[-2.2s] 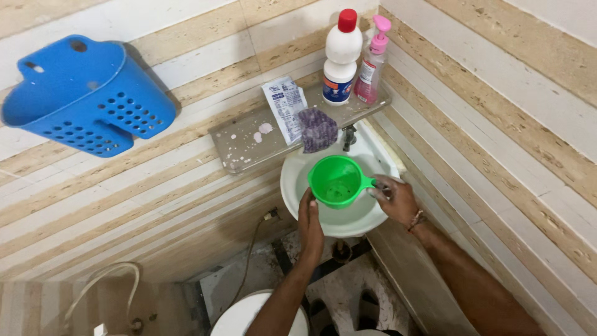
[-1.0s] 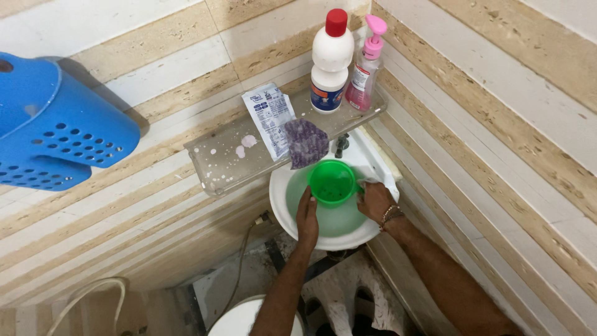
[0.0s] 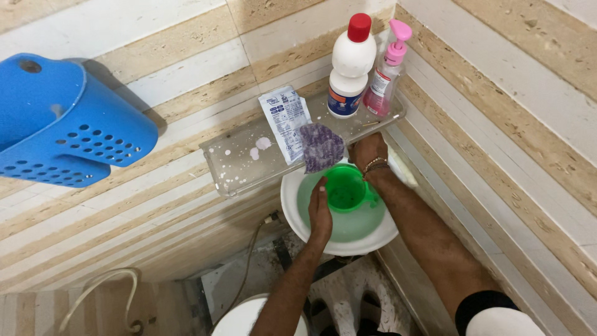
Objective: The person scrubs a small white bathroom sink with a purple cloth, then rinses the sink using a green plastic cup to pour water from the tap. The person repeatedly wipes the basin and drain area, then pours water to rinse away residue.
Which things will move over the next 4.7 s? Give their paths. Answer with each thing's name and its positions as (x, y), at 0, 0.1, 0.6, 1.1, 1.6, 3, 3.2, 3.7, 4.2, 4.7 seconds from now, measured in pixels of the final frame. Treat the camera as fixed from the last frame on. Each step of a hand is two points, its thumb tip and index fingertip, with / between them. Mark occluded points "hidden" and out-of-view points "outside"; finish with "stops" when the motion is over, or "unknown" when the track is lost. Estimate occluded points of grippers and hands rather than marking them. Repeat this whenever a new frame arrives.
right hand: (350, 142)/(356, 138) (348, 142)/(353, 136) (356, 145)/(352, 136) (361, 148)/(353, 139) (358, 150)/(362, 143) (340, 173)/(337, 177) (340, 170)/(338, 177) (334, 173)/(330, 172) (335, 176)/(332, 177) (339, 170)/(344, 175)

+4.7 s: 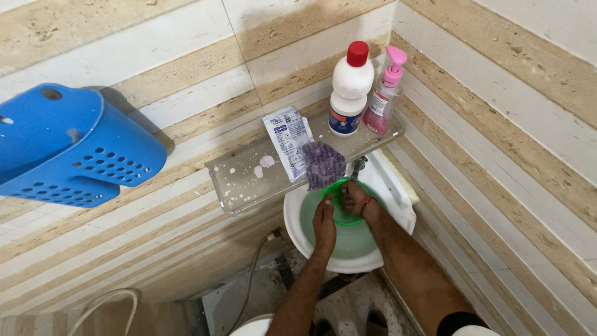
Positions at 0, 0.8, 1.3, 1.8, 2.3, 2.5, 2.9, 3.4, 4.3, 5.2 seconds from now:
green plastic cup: (345, 203) (346, 202) (348, 203) (347, 204) (346, 207) (345, 207) (350, 214) (370, 220) (375, 211) (345, 203)
left hand: (328, 202)/(330, 194) (328, 200)/(331, 194) (323, 207)/(327, 199) (322, 214)/(326, 205) (318, 217)/(323, 208) (319, 219)/(323, 210) (318, 222)/(323, 211) (323, 217)/(328, 207) (321, 222)/(325, 211) (302, 224)/(307, 214)
right hand: (342, 185)/(347, 190) (337, 190)/(332, 193) (342, 227)/(348, 218) (351, 229)/(351, 222) (348, 227)/(348, 218) (348, 228)/(349, 219) (350, 229)/(353, 222) (367, 218)/(368, 210) (372, 209)/(374, 201) (340, 211)/(339, 203)

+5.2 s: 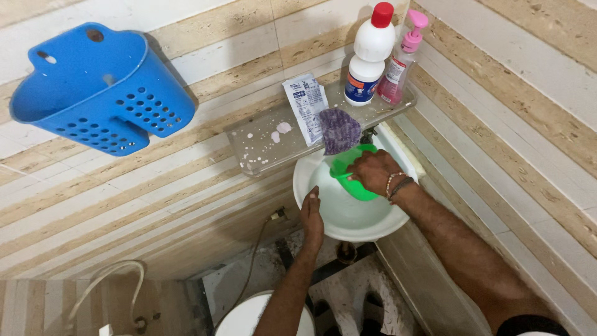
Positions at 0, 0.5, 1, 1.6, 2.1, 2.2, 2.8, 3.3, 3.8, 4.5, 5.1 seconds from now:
green plastic cup: (356, 173) (356, 185) (344, 195) (354, 210) (367, 223) (367, 227) (397, 235) (414, 236) (430, 233) (437, 223) (436, 223)
left hand: (312, 196)/(316, 188) (303, 201)/(308, 192) (301, 208)/(305, 198) (308, 221)/(312, 209) (309, 228)/(316, 217) (311, 230)/(317, 218) (324, 235)/(331, 222) (334, 235)/(341, 223) (337, 234)/(344, 222) (340, 224)/(346, 212) (338, 213)/(343, 203)
right hand: (352, 179)/(350, 173) (351, 195)/(350, 189) (349, 212)/(345, 207) (364, 229)/(364, 228) (377, 244)/(372, 242) (376, 248)/(372, 245) (402, 256)/(395, 250) (418, 256)/(409, 249) (423, 243)/(419, 236) (421, 212)/(418, 209) (424, 208)/(421, 205)

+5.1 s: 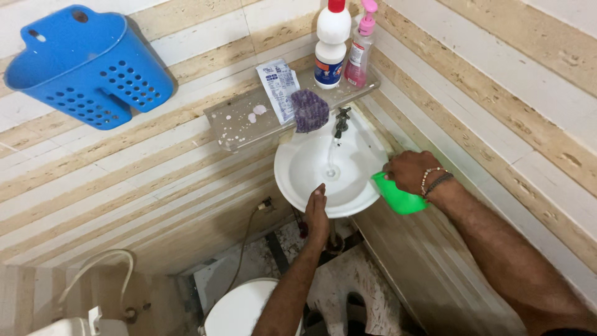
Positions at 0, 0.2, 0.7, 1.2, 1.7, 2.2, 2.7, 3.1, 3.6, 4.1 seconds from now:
green plastic cup: (401, 191) (397, 182) (389, 169) (350, 166) (331, 167) stops
left hand: (316, 192)/(322, 184) (319, 189)/(326, 182) (318, 184)/(323, 177) (310, 185)/(317, 178) (304, 179)/(310, 174) (306, 174)/(312, 171) stops
right hand: (389, 177)/(388, 177) (385, 165)/(383, 163) (378, 156)/(377, 156) (358, 174)/(354, 169) (339, 182)/(338, 176) (341, 185)/(342, 173) stops

